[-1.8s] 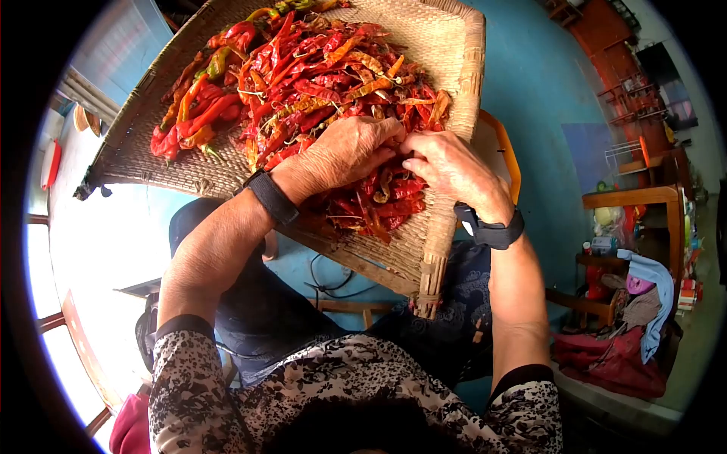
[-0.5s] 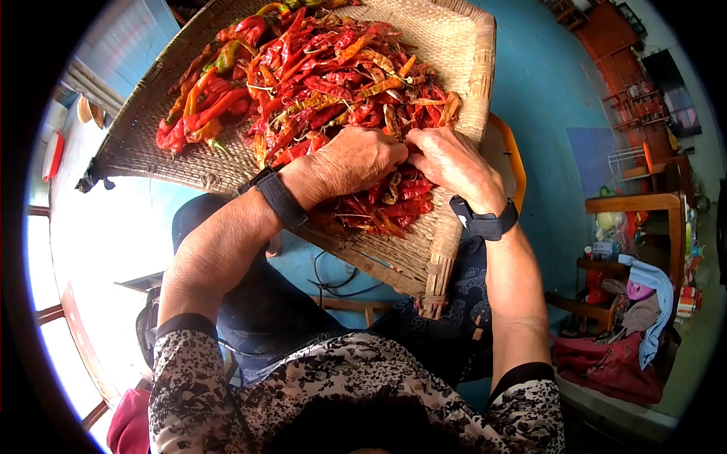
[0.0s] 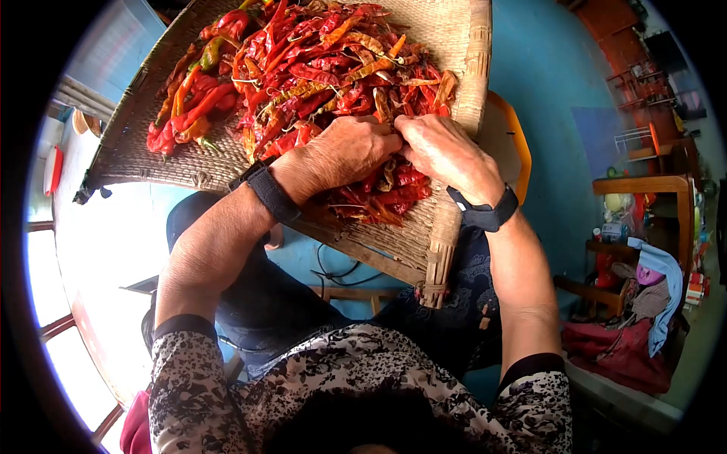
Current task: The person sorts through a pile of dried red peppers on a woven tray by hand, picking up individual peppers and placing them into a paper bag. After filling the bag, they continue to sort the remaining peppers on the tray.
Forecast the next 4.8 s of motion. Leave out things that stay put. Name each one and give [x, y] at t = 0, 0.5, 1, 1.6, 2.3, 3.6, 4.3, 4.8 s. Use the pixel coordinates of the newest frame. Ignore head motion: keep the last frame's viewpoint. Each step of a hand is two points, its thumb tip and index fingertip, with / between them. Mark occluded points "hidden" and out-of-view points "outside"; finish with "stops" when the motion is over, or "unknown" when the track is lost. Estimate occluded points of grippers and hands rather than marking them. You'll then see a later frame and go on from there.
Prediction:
left hand: [386, 153]/[386, 145] [392, 140]/[394, 130] [391, 112]/[386, 101] [393, 105]/[385, 96] [392, 152]/[389, 132] [382, 110]/[377, 98] [390, 111]/[387, 102] [387, 116]/[388, 105]
right hand: [412, 148]/[402, 125] [410, 144]/[402, 128] [391, 119]/[392, 106] [380, 142]/[386, 122] [490, 78]/[493, 76] [379, 141]/[385, 130] [384, 134]/[388, 133] [393, 133]/[398, 127]

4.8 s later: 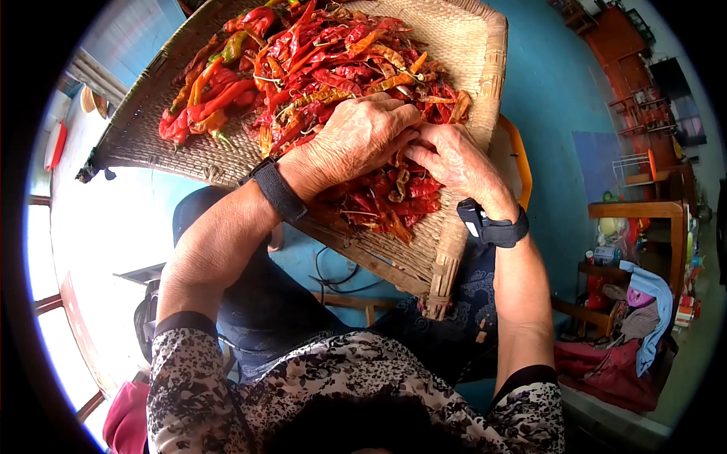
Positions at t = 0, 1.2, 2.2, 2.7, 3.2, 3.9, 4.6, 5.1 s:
left hand: [408, 131]/[410, 120] [416, 123]/[426, 96] [407, 151]/[409, 140] [416, 152]/[416, 143] [409, 153]/[410, 145] stops
right hand: [411, 148]/[415, 142] [429, 115]/[426, 115] [428, 125]/[424, 121] [433, 129]/[427, 125] [430, 128]/[426, 128] [431, 133]/[428, 134] [426, 139]/[421, 140] [427, 140]/[423, 140]

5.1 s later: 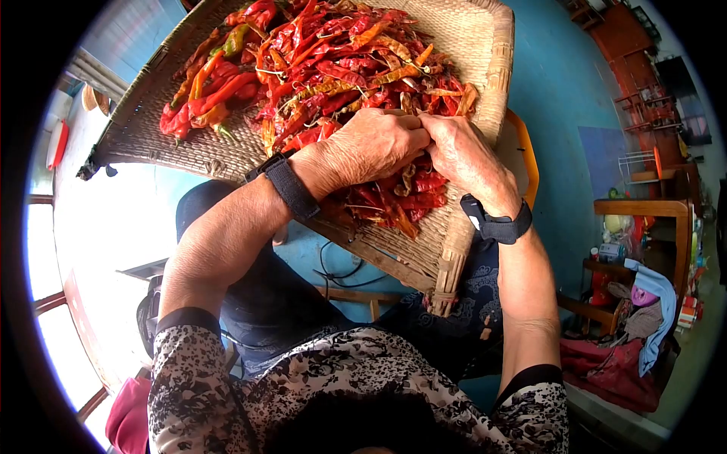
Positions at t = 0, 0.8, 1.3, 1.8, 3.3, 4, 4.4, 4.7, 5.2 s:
left hand: [417, 149]/[411, 139] [416, 150]/[412, 139] [396, 143]/[397, 139] [401, 127]/[411, 118] [403, 104]/[403, 88] [403, 116]/[407, 97] [382, 110]/[391, 91] [395, 104]/[391, 91] [394, 117]/[403, 98]
right hand: [433, 133]/[429, 133] [430, 132]/[425, 131] [436, 141]/[431, 133] [426, 149]/[436, 145] [515, 144]/[517, 133] [437, 107]/[442, 86] [447, 98]/[434, 82] [475, 75]/[468, 68] [492, 110]/[499, 91]

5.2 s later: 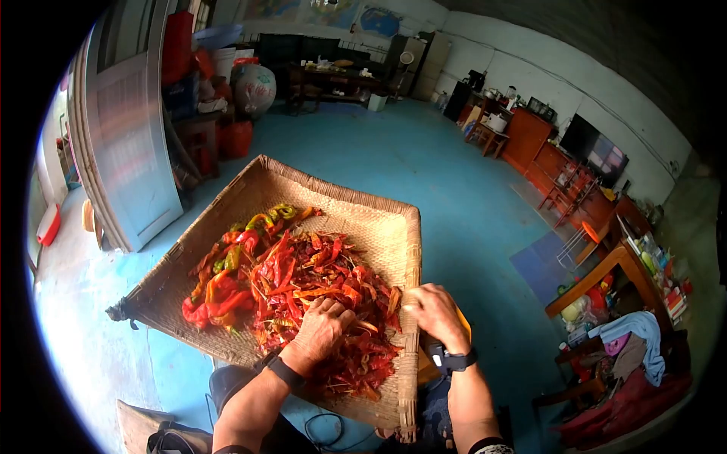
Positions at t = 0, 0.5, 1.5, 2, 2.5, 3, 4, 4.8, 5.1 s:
orange-red dried pepper: hidden hidden hidden [355, 324] [394, 303] hidden hidden hidden hidden
red dried pepper with stem: hidden hidden hidden hidden hidden hidden hidden [365, 300] [394, 294]
left hand: [346, 327]/[349, 314] [342, 328]/[345, 318] [349, 321]/[346, 313] [356, 332]/[356, 311] [355, 327]/[361, 312] [353, 315]/[356, 302] [288, 269]/[273, 244] [348, 328]/[356, 315] [319, 310]/[327, 293]
right hand: [405, 307]/[407, 291] [382, 313]/[381, 308] [366, 330]/[365, 313] [358, 330]/[359, 321] [389, 309]/[392, 309] [449, 305]/[456, 308] [439, 309]/[443, 300] [361, 327]/[355, 308] [388, 303]/[389, 303]

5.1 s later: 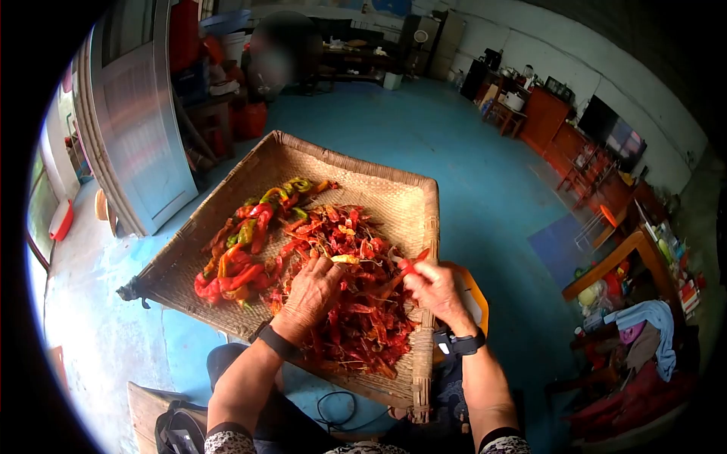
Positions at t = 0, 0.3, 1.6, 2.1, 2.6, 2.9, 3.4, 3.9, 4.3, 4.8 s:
red dried pepper with stem: [411, 264] [472, 259] [468, 267] [376, 273] [455, 264] hidden hidden hidden hidden hidden
slender red dried pepper: hidden hidden hidden hidden hidden [376, 284] [392, 269] hidden hidden hidden
left hand: [333, 281]/[342, 263] [341, 280]/[353, 263] [351, 263]/[353, 259] [372, 277]/[373, 276] [355, 303]/[353, 291] [367, 287]/[368, 277] [354, 284]/[355, 274] [330, 275]/[331, 254] [368, 295]/[374, 288] [360, 291]/[372, 281]
right hand: [404, 273]/[405, 274] [466, 265]/[469, 262] [469, 277]/[473, 267] [376, 293]/[385, 289] [462, 272]/[467, 269] [399, 287]/[400, 266] [414, 262]/[411, 264] [466, 271]/[473, 259] [383, 291]/[376, 278] [405, 282]/[404, 278]

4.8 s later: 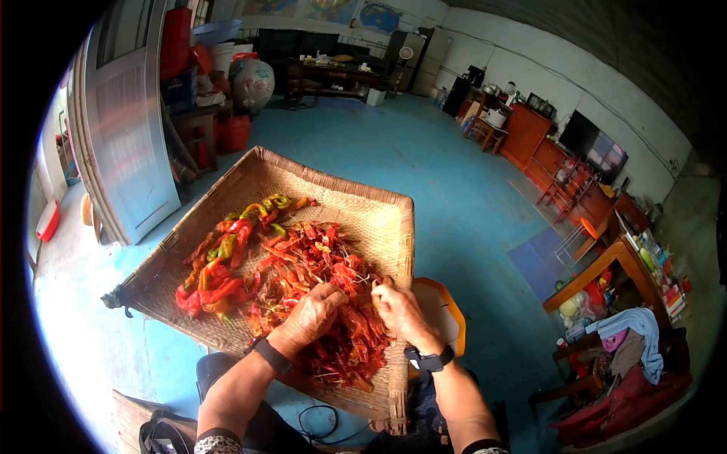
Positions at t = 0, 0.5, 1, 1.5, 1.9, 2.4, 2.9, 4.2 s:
small red dried pepper: hidden hidden hidden hidden [347, 296] [435, 280] hidden hidden
left hand: [335, 306]/[346, 296] [339, 308]/[347, 302] [333, 307]/[336, 298] [328, 298]/[327, 294] [346, 304]/[346, 294] [345, 322]/[352, 301] [350, 314]/[355, 302] [334, 302]/[337, 281]
right hand: [379, 298]/[377, 294] [422, 289]/[422, 273] [365, 297]/[365, 296] [433, 288]/[436, 277] [347, 304]/[345, 293] [439, 277]/[443, 277] [365, 307]/[355, 291] [365, 289]/[365, 283]

